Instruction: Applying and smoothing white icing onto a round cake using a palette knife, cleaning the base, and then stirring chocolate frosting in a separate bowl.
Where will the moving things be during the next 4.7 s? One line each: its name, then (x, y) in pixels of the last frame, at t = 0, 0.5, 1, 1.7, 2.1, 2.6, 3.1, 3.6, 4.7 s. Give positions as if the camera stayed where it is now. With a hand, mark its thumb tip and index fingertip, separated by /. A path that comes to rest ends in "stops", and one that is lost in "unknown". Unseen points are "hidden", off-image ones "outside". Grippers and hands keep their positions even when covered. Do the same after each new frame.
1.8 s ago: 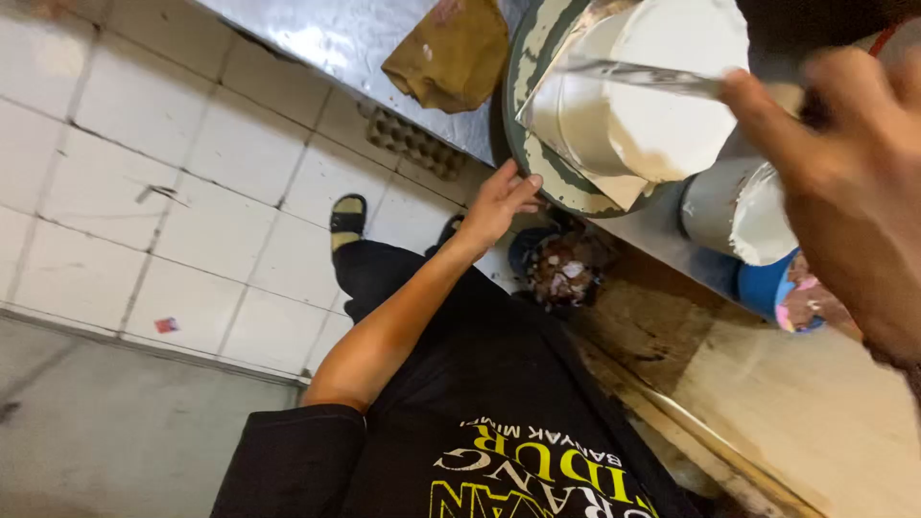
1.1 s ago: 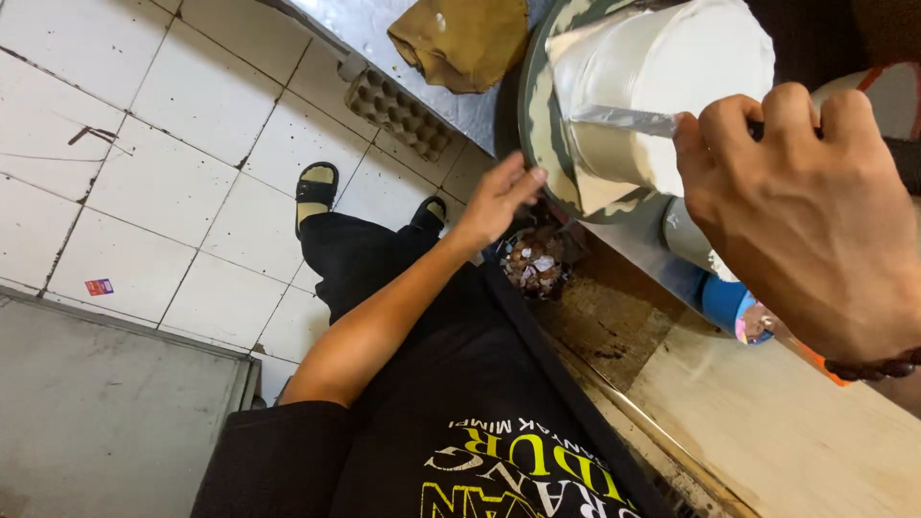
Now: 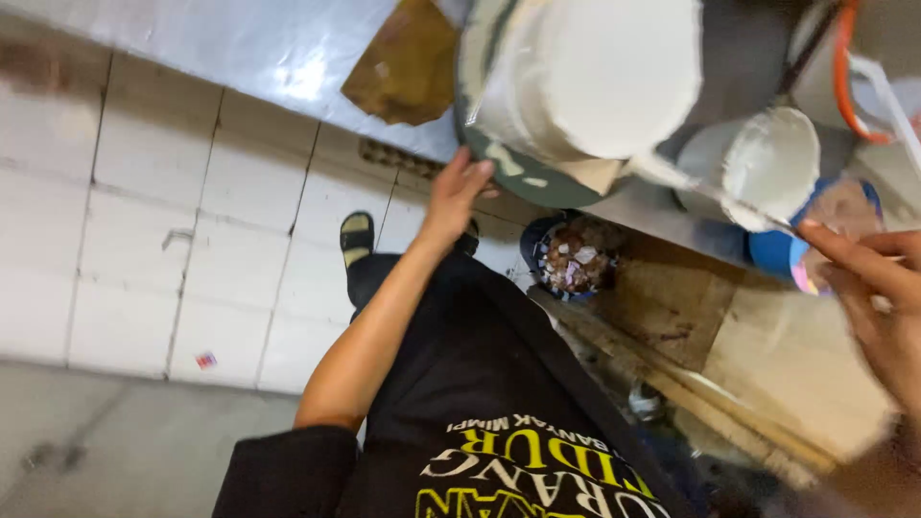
metal palette knife with black handle: (741, 206) (735, 289) (762, 247) (657, 174) (604, 107) (589, 115) (590, 169) (592, 158) (601, 159)
gray-green turntable with white iced cake: (568, 89) (537, 80) (536, 76) (612, 96) (601, 90) (605, 95) (600, 101) (597, 98) (600, 87)
left hand: (486, 168)/(487, 145) (457, 171)/(450, 148) (463, 176)/(467, 166) (534, 196)/(538, 176) (539, 200)/(540, 181) (543, 207)/(549, 183) (508, 174)/(506, 146) (468, 136)/(477, 102) (492, 141)/(484, 112)
right hand: (823, 268)/(809, 231) (738, 351)/(750, 316) (804, 269)/(788, 254) (761, 172)/(725, 142) (696, 102)/(643, 60) (682, 97)/(631, 68) (659, 149)/(683, 146) (679, 140)/(689, 132) (695, 147)/(700, 141)

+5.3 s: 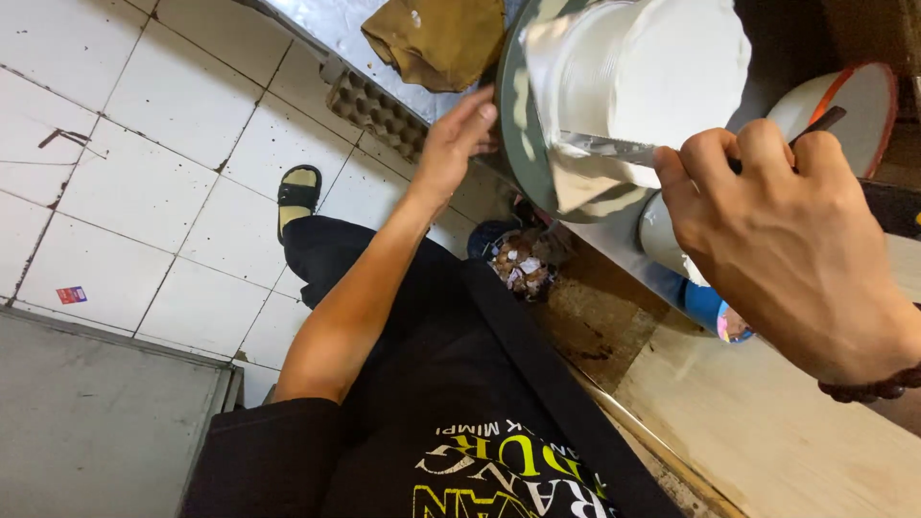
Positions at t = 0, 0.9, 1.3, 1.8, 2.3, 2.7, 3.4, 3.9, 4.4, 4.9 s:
metal palette knife with black handle: (633, 151) (745, 285) (692, 310) (792, 306) (657, 101) (652, 142) (659, 155) stops
gray-green turntable with white iced cake: (607, 98) (578, 120) (579, 107) (538, 103) (608, 112) (621, 123) (628, 113) (632, 105) stops
left hand: (495, 120)/(500, 97) (497, 204)/(480, 166) (505, 196)/(501, 161) (454, 178)/(447, 176) (536, 211)/(542, 211) (510, 149)/(516, 133) (524, 135)/(527, 111) (510, 106)/(513, 78) (530, 142)/(516, 104) (542, 189)/(544, 166)
right hand: (724, 157)/(730, 147) (791, 335)/(780, 306) (668, 360)/(689, 331) (795, 378)/(810, 339) (726, 91)/(721, 76) (728, 148)/(719, 127) (741, 167)/(720, 138) (737, 174)/(719, 138) (739, 175)/(726, 140) (738, 177)/(727, 143)

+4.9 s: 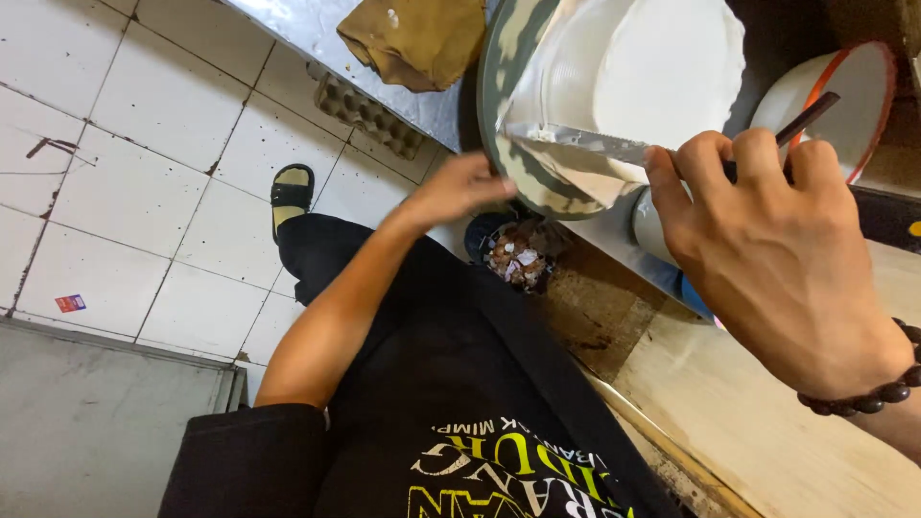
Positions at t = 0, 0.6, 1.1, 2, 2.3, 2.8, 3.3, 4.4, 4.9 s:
metal palette knife with black handle: (619, 148) (614, 157) (615, 158) (632, 224) (640, 295) (639, 227) (632, 291) (549, 237) (563, 194)
gray-green turntable with white iced cake: (597, 92) (591, 94) (592, 98) (555, 118) (520, 120) (474, 62) (485, 49) (502, 53) (520, 64)
left hand: (512, 188)/(517, 163) (512, 188)/(514, 169) (520, 194)/(525, 176) (431, 135)/(450, 142) (401, 148)/(412, 136) (368, 100)/(386, 119) (376, 86)/(393, 109) (366, 37)/(376, 47) (386, 73)/(394, 80)
right hand: (706, 165)/(691, 128) (696, 177)/(680, 139) (702, 172)/(684, 136) (696, 249)/(684, 225) (658, 344)/(657, 317) (603, 266)/(635, 246) (606, 325)/(620, 318) (565, 279)/(567, 271) (588, 233)/(588, 226)

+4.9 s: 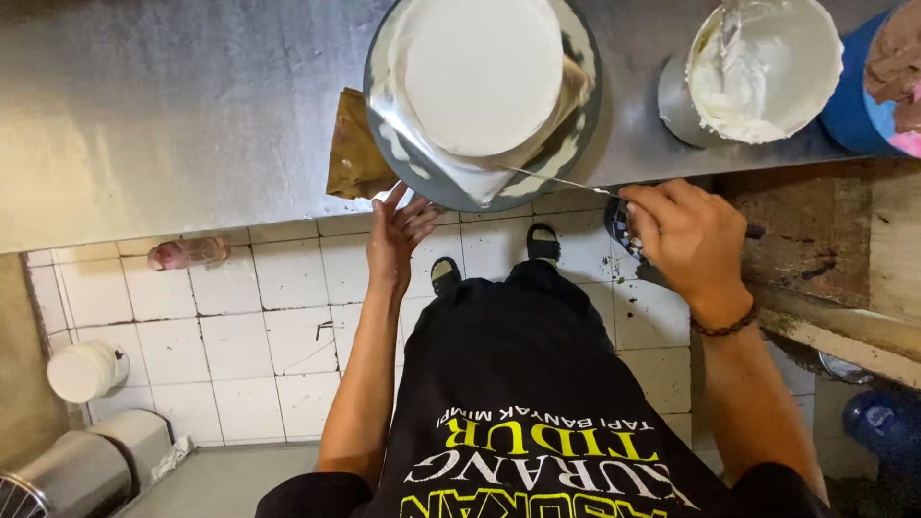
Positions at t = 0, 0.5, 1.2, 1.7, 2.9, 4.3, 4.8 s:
metal palette knife with black handle: (576, 184) (584, 175) (584, 175) (583, 174) (589, 168) (596, 166) (750, 172)
gray-green turntable with white iced cake: (482, 94) (477, 97) (475, 95) (476, 94) (473, 95) (476, 93) (462, 88)
left hand: (372, 200)/(404, 184) (417, 216)/(446, 203) (396, 201)/(408, 182) (412, 210)/(422, 191) (421, 219)/(430, 198) (416, 209)/(424, 186) (424, 212)/(438, 195)
right hand: (633, 204)/(628, 197) (643, 189)/(634, 177) (646, 188)/(639, 178) (645, 186)/(640, 176) (647, 179)/(642, 171) (655, 179)/(650, 169) (775, 230)/(764, 231)

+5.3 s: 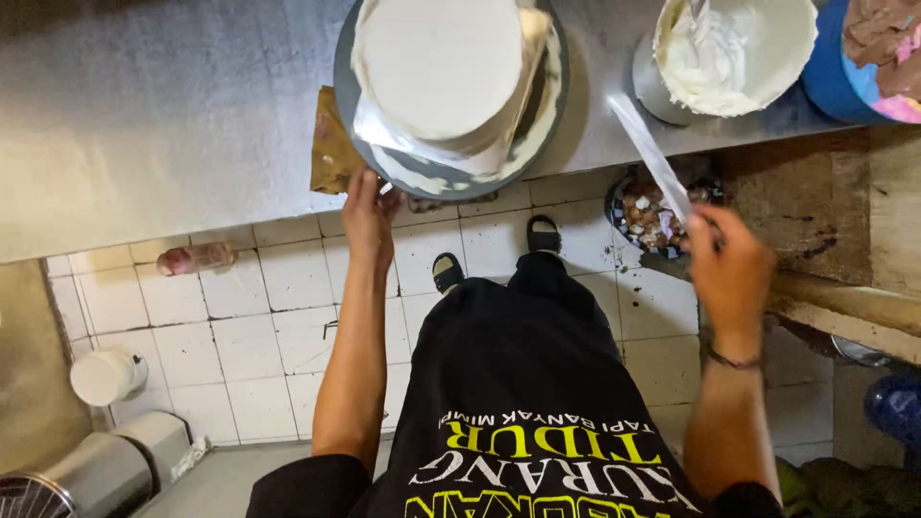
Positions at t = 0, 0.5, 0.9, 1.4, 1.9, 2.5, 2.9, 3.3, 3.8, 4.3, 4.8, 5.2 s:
metal palette knife with black handle: (659, 167) (574, 97) (566, 139) (553, 171) (544, 179) (546, 181) (542, 179) (540, 181) (531, 183) (527, 188) (515, 195) (572, 207)
left hand: (374, 174)/(384, 160) (359, 150)/(364, 140) (404, 182)/(417, 182) (385, 172)/(399, 168) (414, 184)/(423, 183) (405, 177)/(421, 181) (413, 173)/(429, 180) (436, 178)/(438, 179) (434, 182)/(442, 185) (456, 191)/(447, 181) (413, 178)/(419, 166) (414, 183)/(424, 171)
right hand: (694, 222)/(696, 207) (607, 142)/(605, 130) (591, 174)/(588, 163) (582, 209)/(581, 197) (577, 219)/(577, 205) (577, 221)/(577, 209) (573, 223)/(573, 212) (570, 223)/(573, 210) (565, 227)/(568, 214) (559, 229)/(563, 217) (551, 236)/(553, 223) (605, 266)/(606, 248)

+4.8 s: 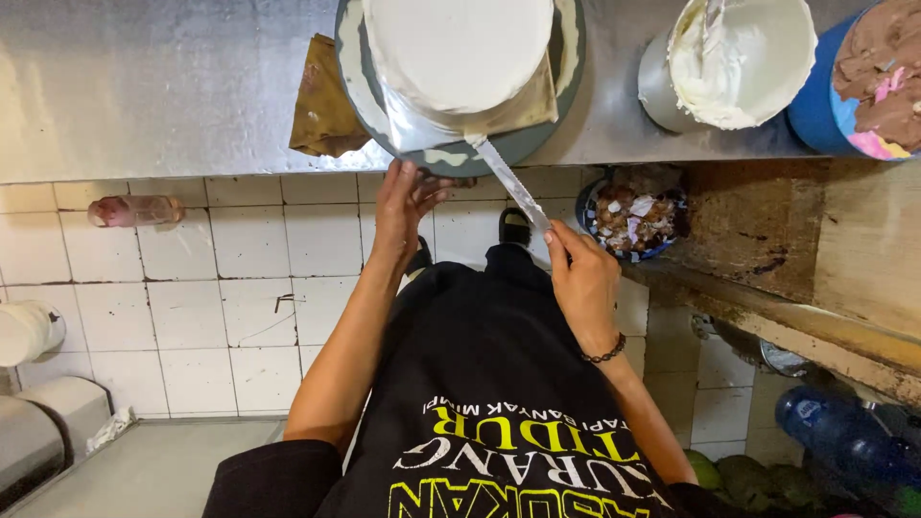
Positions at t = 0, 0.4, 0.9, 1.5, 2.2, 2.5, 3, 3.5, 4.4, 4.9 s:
metal palette knife with black handle: (514, 187) (569, 205) (725, 166) (682, 206) (717, 121) (670, 212) (589, 218) (555, 165) (582, 152) (591, 153)
gray-green turntable with white iced cake: (458, 60) (457, 49) (450, 33) (451, 37) (456, 51) (467, 53) (492, 56) (483, 55) (465, 54) (466, 54)
left hand: (408, 158)/(413, 145) (408, 163)/(418, 151) (397, 152)/(428, 150) (426, 164)/(435, 150) (438, 186)/(453, 181) (457, 192)/(464, 174) (423, 162)/(432, 150) (408, 168)/(426, 156) (407, 172)/(428, 164) (402, 175)/(421, 162)
right hand: (547, 233)/(549, 220) (595, 268)/(599, 250) (711, 273)/(732, 224) (690, 252)/(684, 251) (717, 191)/(711, 193) (652, 296)/(669, 259) (636, 259)/(637, 250) (619, 194)/(618, 186) (641, 166)/(641, 155) (646, 164)/(648, 151)

